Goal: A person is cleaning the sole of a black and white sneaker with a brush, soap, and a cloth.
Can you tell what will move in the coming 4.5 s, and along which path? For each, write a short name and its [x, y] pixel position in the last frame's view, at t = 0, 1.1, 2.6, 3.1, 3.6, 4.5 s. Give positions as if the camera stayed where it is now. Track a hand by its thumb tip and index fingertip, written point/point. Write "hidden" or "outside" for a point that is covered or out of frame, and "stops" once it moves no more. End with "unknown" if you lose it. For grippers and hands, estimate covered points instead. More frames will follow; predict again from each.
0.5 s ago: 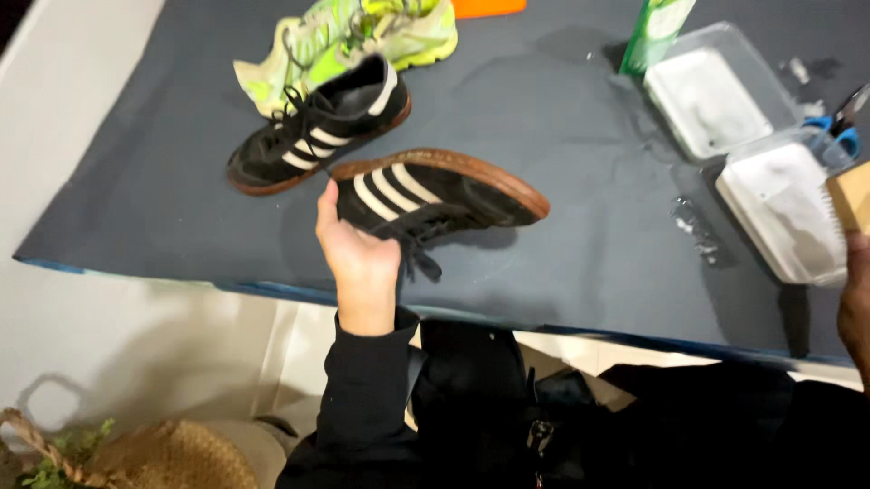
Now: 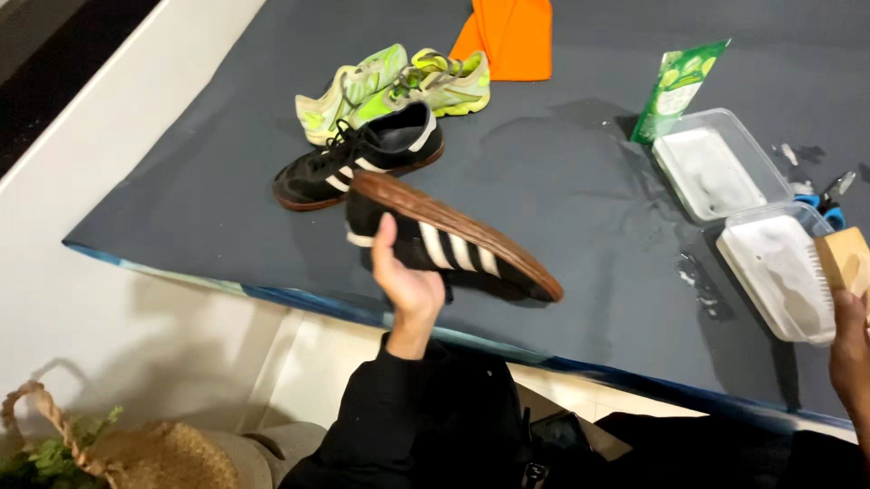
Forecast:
black sneaker with white stripes: [449, 242] [472, 254] [504, 260] [500, 259] [490, 241] [468, 228]
wooden scrub brush: [844, 264] [817, 252] [654, 237] [593, 254] [600, 184] [570, 193]
left hand: [384, 222]/[386, 194] [423, 252]/[417, 223] [463, 252]/[464, 221] [472, 256]/[471, 293] [437, 231]/[451, 211] [499, 243]/[476, 211]
right hand: [850, 288]/[832, 269] [817, 280]/[846, 230] [667, 285]/[667, 232] [610, 294]/[593, 252] [610, 214]/[611, 164] [580, 228]/[556, 196]

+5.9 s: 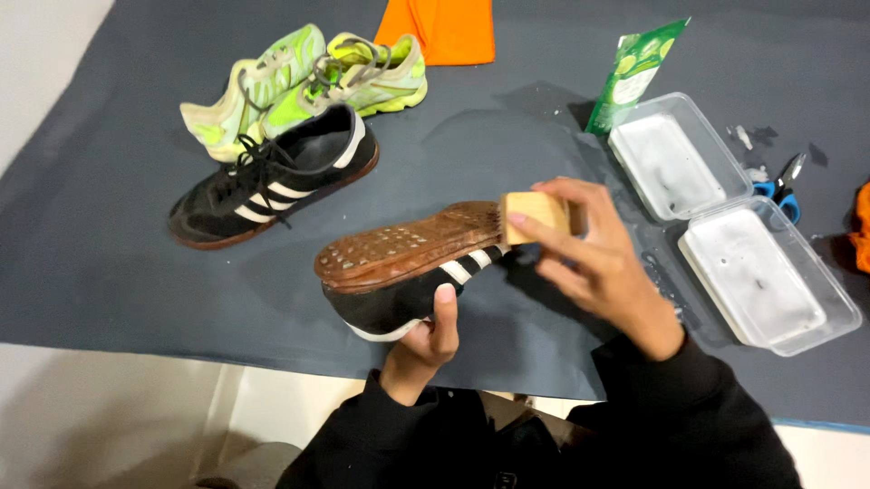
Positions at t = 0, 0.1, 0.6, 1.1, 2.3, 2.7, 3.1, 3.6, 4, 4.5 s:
black sneaker with white stripes: [419, 266] [417, 263] [418, 265] [421, 267] [432, 263] [422, 264] [413, 257] [404, 257] [410, 252] [401, 249]
wooden scrub brush: [536, 217] [553, 207] [528, 218] [532, 220] [540, 207] [520, 227] [545, 199] [542, 200] [543, 189] [547, 181]
left hand: [450, 293]/[426, 248] [448, 279]/[408, 243] [450, 279]/[437, 251] [461, 290]/[470, 247] [458, 299]/[426, 258] [447, 301]/[416, 255] [434, 292]/[431, 263] [416, 292]/[372, 262] [416, 284]/[360, 273] [390, 267]/[353, 235]
right hand: [534, 247]/[516, 218] [555, 232]/[537, 206] [533, 248]/[516, 221] [532, 254]/[518, 216] [541, 239]/[531, 214] [527, 245]/[515, 224] [553, 227]/[536, 205] [545, 223]/[530, 206] [549, 214]/[530, 188] [555, 202]/[534, 179]

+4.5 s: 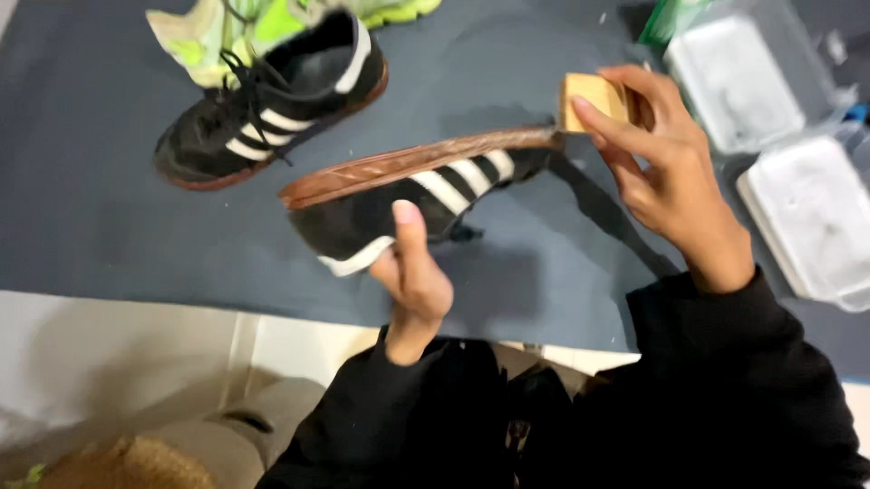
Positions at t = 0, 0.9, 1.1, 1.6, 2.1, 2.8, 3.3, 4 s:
black sneaker with white stripes: [415, 190] [405, 219] [398, 215] [396, 214] [401, 209] [407, 204] [404, 204] [401, 180]
wooden scrub brush: [594, 105] [534, 152] [516, 154] [529, 145] [554, 133] [573, 147] [559, 139] [558, 164]
left hand: [402, 211]/[359, 173] [433, 233]/[420, 188] [435, 236]/[425, 185] [428, 233]/[430, 199] [419, 227]/[424, 248] [396, 226]/[390, 274] [385, 222]/[394, 267] [363, 208]/[401, 195]
right hand: [600, 132]/[578, 102] [545, 200]/[510, 158] [521, 197]/[492, 162] [543, 189]/[513, 157] [560, 174]/[541, 142] [571, 185]/[562, 150] [560, 175]/[551, 132] [556, 197]/[557, 159]

